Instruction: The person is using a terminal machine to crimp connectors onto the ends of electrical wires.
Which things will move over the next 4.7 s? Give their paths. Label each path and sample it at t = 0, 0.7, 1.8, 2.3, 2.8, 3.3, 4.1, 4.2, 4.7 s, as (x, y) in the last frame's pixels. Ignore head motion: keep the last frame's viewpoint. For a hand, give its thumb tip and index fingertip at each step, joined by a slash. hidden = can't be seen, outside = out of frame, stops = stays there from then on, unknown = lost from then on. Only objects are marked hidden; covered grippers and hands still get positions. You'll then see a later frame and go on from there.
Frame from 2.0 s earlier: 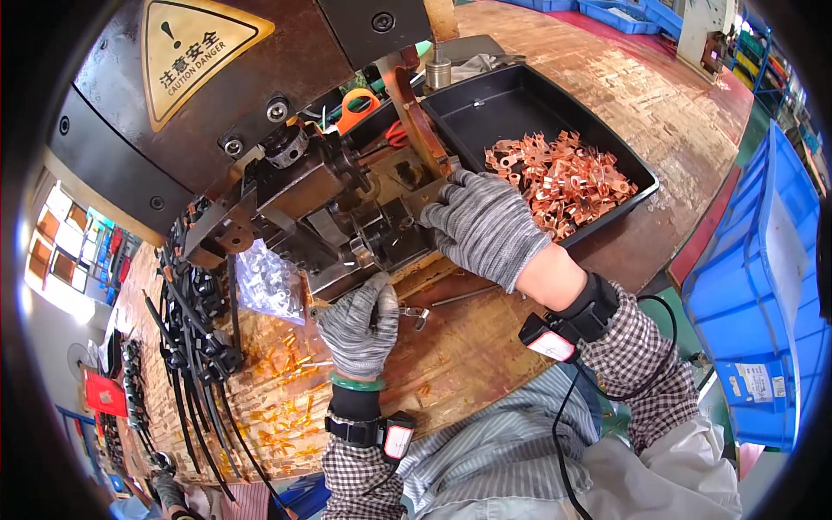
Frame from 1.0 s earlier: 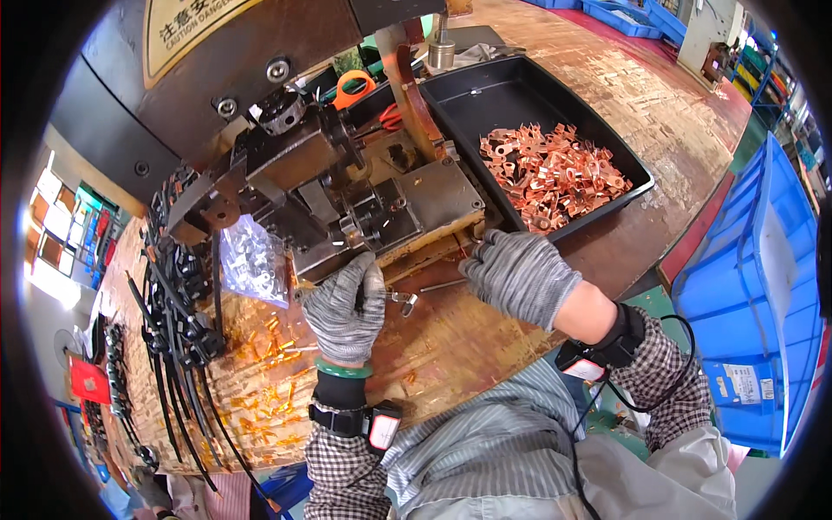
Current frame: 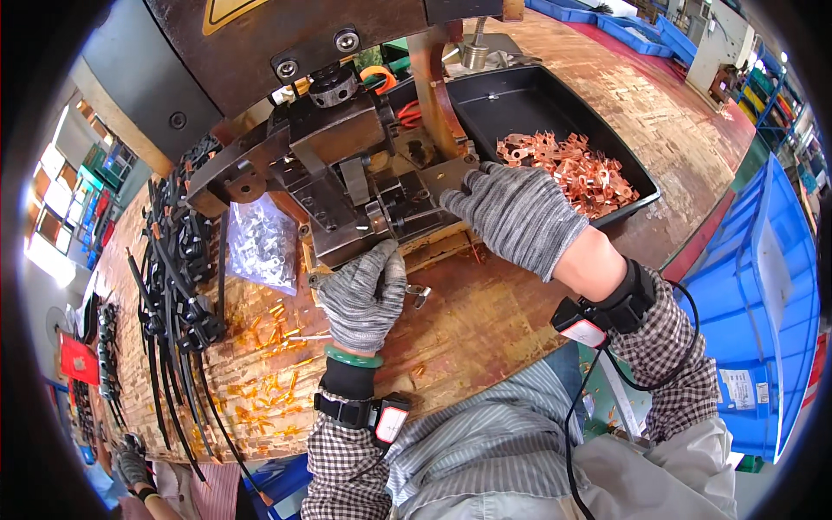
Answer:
long metal hex key: (435, 211) (432, 207) (429, 207) (423, 209) (420, 212) (422, 211) (415, 210) (413, 212) (413, 194)
right hand: (476, 209)/(458, 194) (467, 202)/(451, 188) (455, 199)/(434, 183) (449, 203)/(435, 194) (448, 204)/(438, 197) (442, 199)/(434, 194) (446, 205)/(446, 200) (444, 206)/(439, 201) (449, 186)/(443, 182)

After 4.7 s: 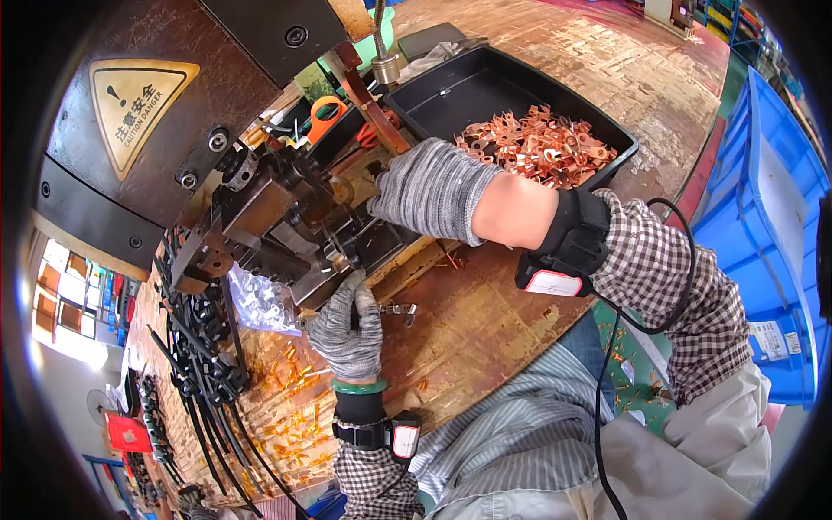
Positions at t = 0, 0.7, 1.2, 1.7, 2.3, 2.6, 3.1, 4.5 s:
long metal hex key: (372, 222) (366, 229) (380, 219) (379, 220) (392, 206) (392, 211) (380, 222) (382, 216)
left hand: (359, 289)/(355, 273) (361, 295)/(357, 280) (376, 286)/(369, 271) (374, 288)/(368, 273) (381, 280)/(372, 265) (391, 282)/(378, 265) (371, 294)/(367, 277) (366, 295)/(364, 280)
right hand: (405, 204)/(401, 200) (393, 218)/(385, 210) (404, 206)/(388, 199) (404, 206)/(386, 198) (409, 192)/(402, 185) (408, 199)/(393, 189) (407, 208)/(389, 200) (391, 202)/(398, 207)

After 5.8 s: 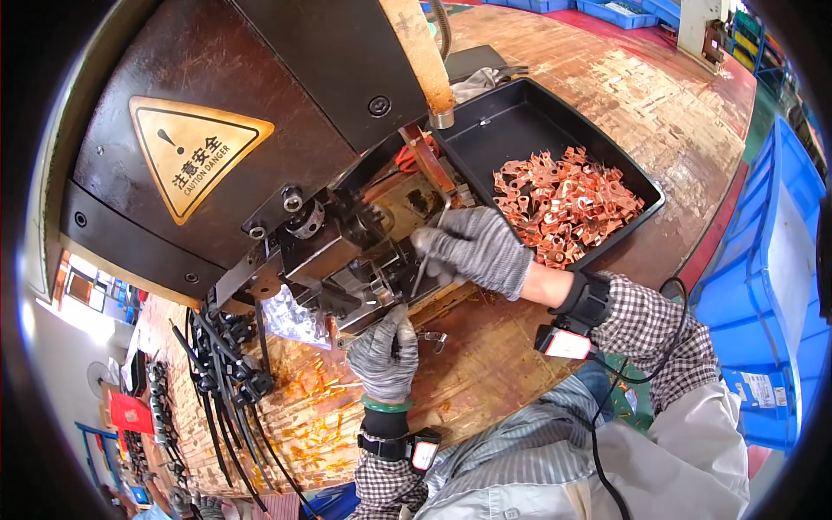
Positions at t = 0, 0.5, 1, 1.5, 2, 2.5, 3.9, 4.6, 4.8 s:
long metal hex key: (430, 247) (477, 255) (437, 254) hidden hidden hidden (427, 260) stops
left hand: (401, 322)/(400, 307) (403, 319)/(401, 305) (407, 342)/(401, 328) unknown
right hand: (420, 238)/(429, 255) (465, 242)/(448, 234) (483, 247)/(460, 239) (474, 230)/(446, 220) (470, 256)/(450, 243) (463, 247)/(446, 238) (442, 263)/(439, 242) (444, 263)/(429, 256) (446, 260)/(433, 249)

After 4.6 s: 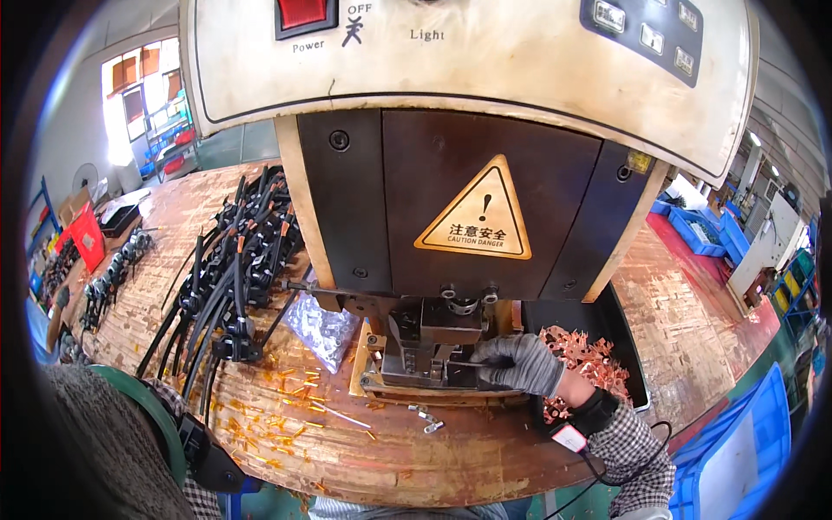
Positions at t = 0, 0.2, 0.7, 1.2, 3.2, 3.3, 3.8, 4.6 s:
long metal hex key: (473, 364) (470, 361) (467, 364) (473, 393) (501, 404) (485, 413) (466, 410) (466, 409)
right hand: (484, 372)/(475, 360) (486, 370)/(481, 358) (475, 367)/(474, 359) (482, 384)/(480, 371) (528, 378)/(522, 380) (492, 382)/(491, 376) (458, 380)/(467, 369) (459, 380)/(467, 367)

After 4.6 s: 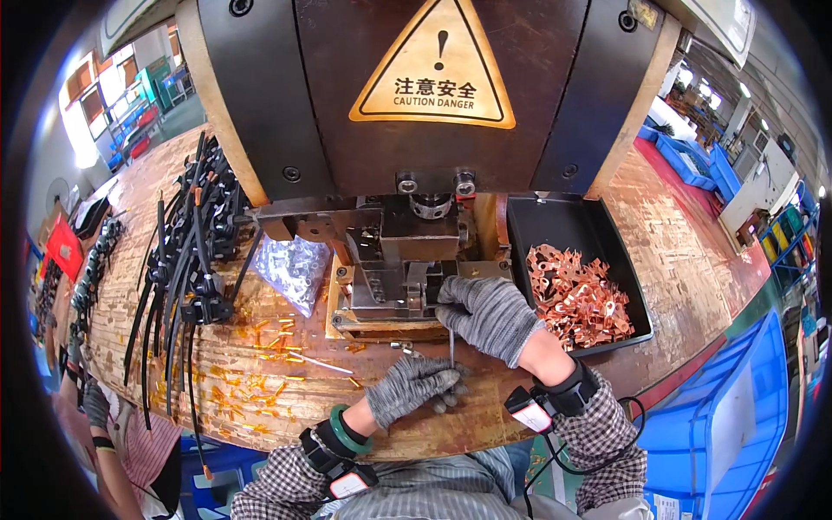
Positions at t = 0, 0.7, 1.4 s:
left hand: (452, 374)/(464, 374) (447, 372)/(454, 394) (451, 359)/(458, 366)

